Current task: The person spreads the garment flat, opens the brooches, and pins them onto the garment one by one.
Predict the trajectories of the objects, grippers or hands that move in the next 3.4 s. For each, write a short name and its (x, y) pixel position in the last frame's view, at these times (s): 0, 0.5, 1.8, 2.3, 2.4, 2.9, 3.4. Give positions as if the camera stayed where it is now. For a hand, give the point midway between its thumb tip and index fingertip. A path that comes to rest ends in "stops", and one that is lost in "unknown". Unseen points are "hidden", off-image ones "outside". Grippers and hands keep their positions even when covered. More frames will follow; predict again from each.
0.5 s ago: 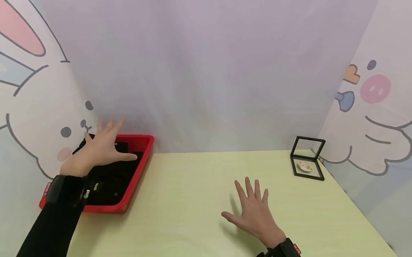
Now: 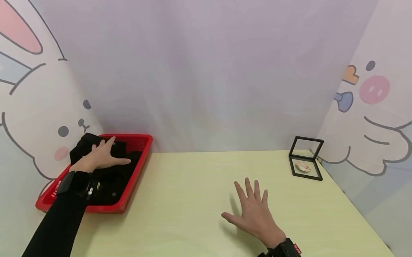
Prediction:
black button-up shirt: (109, 178) (110, 179) (106, 159) (112, 158) (111, 156) (111, 170) (122, 152)
left hand: (124, 149) (122, 158) (125, 180) (122, 180) (122, 177) (113, 154) (128, 130)

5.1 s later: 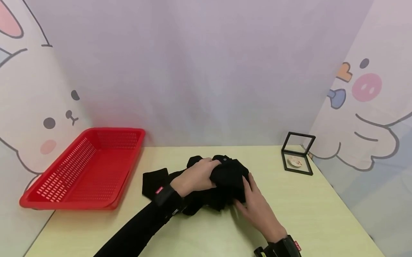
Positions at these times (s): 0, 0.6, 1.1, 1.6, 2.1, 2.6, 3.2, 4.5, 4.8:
black button-up shirt: (216, 188) (208, 186) (206, 189) (203, 191) (204, 189) (204, 189) (203, 192) (205, 182) (207, 178)
left hand: (222, 174) (204, 183) (190, 196) (187, 176) (192, 179) (187, 189) (183, 188) (187, 201) (199, 196)
right hand: (241, 187) (233, 193) (244, 201) (249, 191) (238, 176) (241, 183) (240, 188) (210, 213) (220, 209)

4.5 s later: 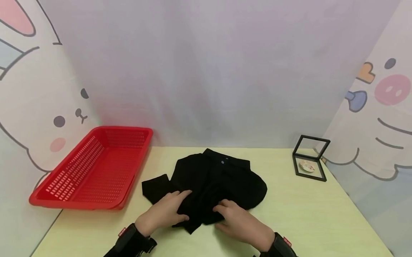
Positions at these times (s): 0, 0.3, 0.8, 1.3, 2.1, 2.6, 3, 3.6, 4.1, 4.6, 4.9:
black button-up shirt: (212, 186) (214, 182) (218, 178) (218, 176) (217, 182) (219, 185) (221, 186) (222, 185) (223, 186) (222, 196) (220, 198)
left hand: (194, 204) (206, 199) (212, 201) (194, 176) (187, 172) (178, 190) (199, 210) (188, 205) (173, 187) (173, 189) (169, 204)
right hand: (217, 218) (228, 213) (235, 208) (249, 193) (249, 184) (257, 201) (251, 211) (257, 205) (279, 185) (279, 191) (273, 203)

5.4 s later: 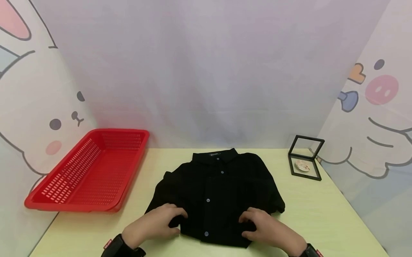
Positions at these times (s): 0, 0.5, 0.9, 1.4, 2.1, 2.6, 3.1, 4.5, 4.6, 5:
black button-up shirt: (216, 198) (215, 197) (215, 197) (216, 194) (216, 197) (216, 198) (217, 199) (222, 206) stops
left hand: (186, 225) (186, 225) (187, 233) (188, 223) (193, 200) (189, 213) (181, 220) (192, 237) (194, 236) (173, 229)
right hand: (243, 230) (243, 235) (243, 228) (247, 213) (245, 198) (250, 212) (258, 234) (277, 230) (276, 229) (282, 222)

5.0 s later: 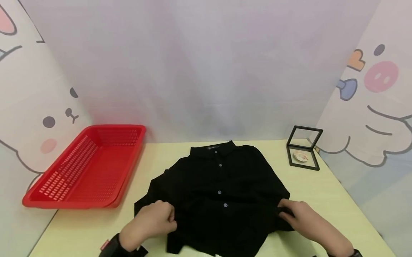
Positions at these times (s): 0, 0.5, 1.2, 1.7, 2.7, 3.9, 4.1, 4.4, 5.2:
left hand: (172, 224) (148, 216) (155, 213) (177, 222) (176, 214) (177, 173) (178, 167) (179, 164) (175, 193)
right hand: (279, 213) (286, 197) (265, 218) (250, 207) (295, 220) (264, 179) (264, 179) (265, 178) (282, 192)

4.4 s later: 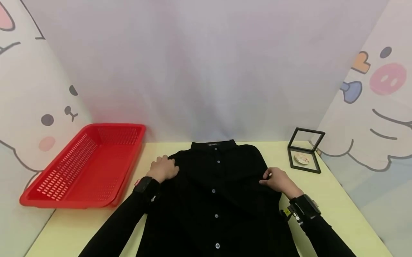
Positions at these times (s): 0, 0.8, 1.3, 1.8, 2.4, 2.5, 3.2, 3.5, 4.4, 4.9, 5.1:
left hand: (179, 164) (174, 194) (172, 216) stops
right hand: (265, 180) (282, 195) (286, 187) (296, 160) (242, 177) (245, 176) (272, 196) unknown

